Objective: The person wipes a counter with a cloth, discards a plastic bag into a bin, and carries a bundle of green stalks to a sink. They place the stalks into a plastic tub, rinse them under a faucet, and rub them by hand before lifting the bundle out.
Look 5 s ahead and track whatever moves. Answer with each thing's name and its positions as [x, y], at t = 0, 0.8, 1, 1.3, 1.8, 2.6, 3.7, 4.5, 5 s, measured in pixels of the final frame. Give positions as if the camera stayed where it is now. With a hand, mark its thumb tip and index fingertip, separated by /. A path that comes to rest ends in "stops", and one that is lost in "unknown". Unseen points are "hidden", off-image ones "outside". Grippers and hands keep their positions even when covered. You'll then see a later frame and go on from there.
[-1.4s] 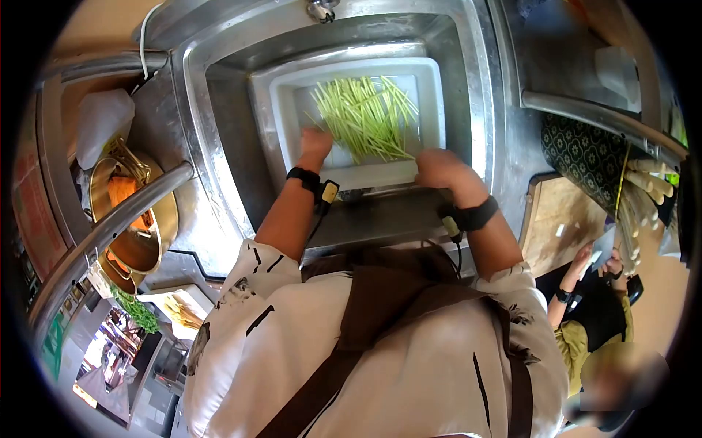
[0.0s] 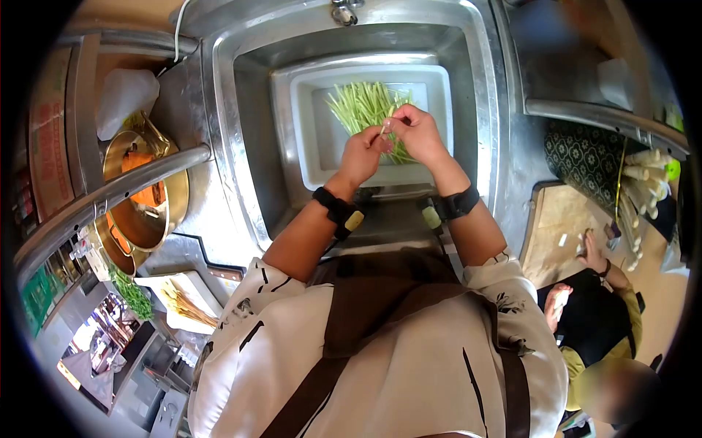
bundle of green stalks: [369, 113] [369, 113] [369, 113] [369, 113] [372, 121] [350, 125] [355, 121] [362, 135] [362, 135]
chrome faucet lever: [346, 16] [346, 16] [346, 16] [346, 16] [346, 16] [346, 16] hidden [336, 33] [336, 33]
left hand: [385, 136]/[388, 129] [310, 172]/[307, 161] [298, 200]/[298, 190] [297, 224]/[299, 217] [303, 225]/[305, 221] stops
right hand: [388, 118]/[394, 119] [372, 173]/[377, 172] [358, 170]/[364, 169] [373, 157]/[378, 153] [410, 127]/[415, 124] [354, 111]/[348, 93] [362, 115]/[379, 95] [331, 99]/[328, 72] [378, 171]/[384, 159]

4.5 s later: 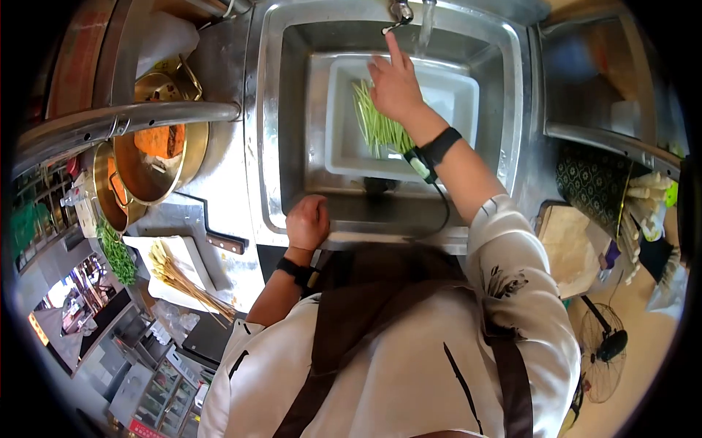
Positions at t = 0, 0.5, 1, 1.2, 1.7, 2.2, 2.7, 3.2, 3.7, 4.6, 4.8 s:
right hand: [376, 83]/[379, 58] [406, 161]/[412, 152] [450, 166]/[456, 156] [445, 166]/[452, 155] [418, 168]/[427, 167] [431, 155]/[433, 149] [433, 160]/[434, 156] [422, 158]/[423, 155] [427, 165]/[430, 160] [442, 130]/[442, 128] [433, 125]/[434, 123]

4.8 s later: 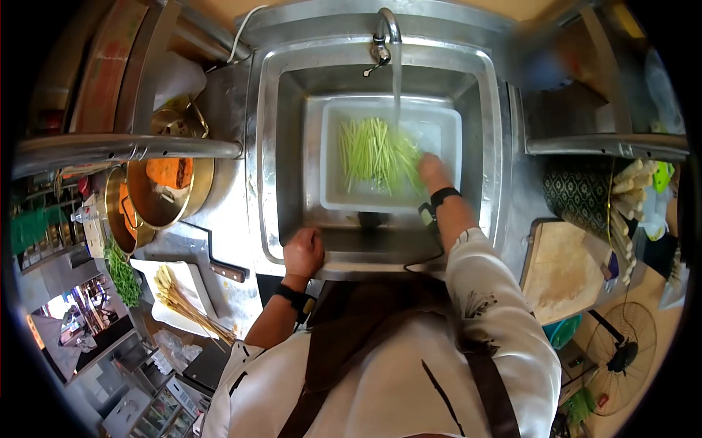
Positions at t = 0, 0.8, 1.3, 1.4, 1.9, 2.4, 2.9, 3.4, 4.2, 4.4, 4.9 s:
bundle of green stalks: [378, 152] [378, 152] [378, 152] [378, 152] [380, 150] [377, 141] [391, 137] [385, 144] [367, 148] [361, 154] [327, 163]
chrome faucet lever: [373, 68] [373, 68] [371, 55] [371, 53] [379, 57] stops
left hand: [316, 232]/[318, 232] [314, 234]/[315, 233] [311, 233]/[313, 232] [313, 231]/[313, 229] [360, 158]/[343, 146] [381, 139]/[376, 143] [376, 154]/[350, 139] [371, 149]/[354, 148] [378, 159]/[380, 155] [370, 165]/[374, 162] [323, 167]/[340, 155]
right hand: [421, 159]/[422, 157] [353, 104]/[360, 94] [369, 64]/[366, 57] [376, 62]/[370, 56] [422, 143]/[438, 141] [382, 138]/[381, 144] [408, 147]/[431, 141] [415, 147]/[426, 148] [394, 141]/[367, 151] [360, 165]/[375, 154] [385, 149]/[380, 140]

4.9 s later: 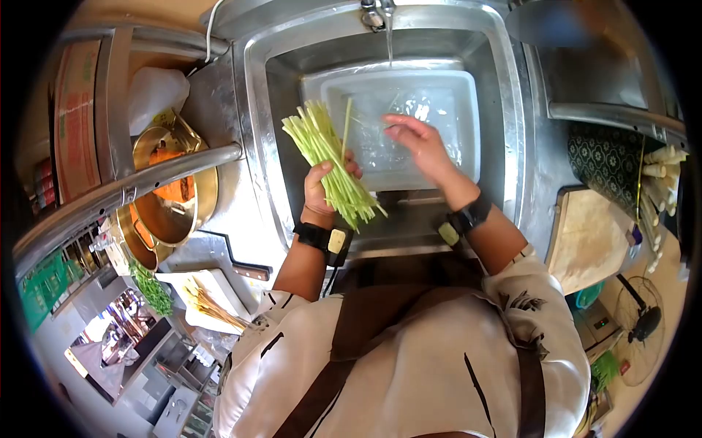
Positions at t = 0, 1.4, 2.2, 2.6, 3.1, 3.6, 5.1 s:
bundle of green stalks: [330, 164] [291, 194] [344, 150] [360, 157] [360, 185] [331, 175] [284, 205]
left hand: [329, 160]/[346, 142] [277, 206]/[300, 164] [360, 145]/[379, 125] [370, 145]/[389, 124] [361, 181]/[384, 151] [363, 160]/[372, 139] [275, 205]/[285, 167]
right hand: [395, 129]/[388, 119] [356, 140]/[349, 136] [330, 155]/[365, 111] [349, 161]/[371, 103] [410, 170]/[409, 153] [388, 259]/[402, 264] [469, 225]/[475, 207]

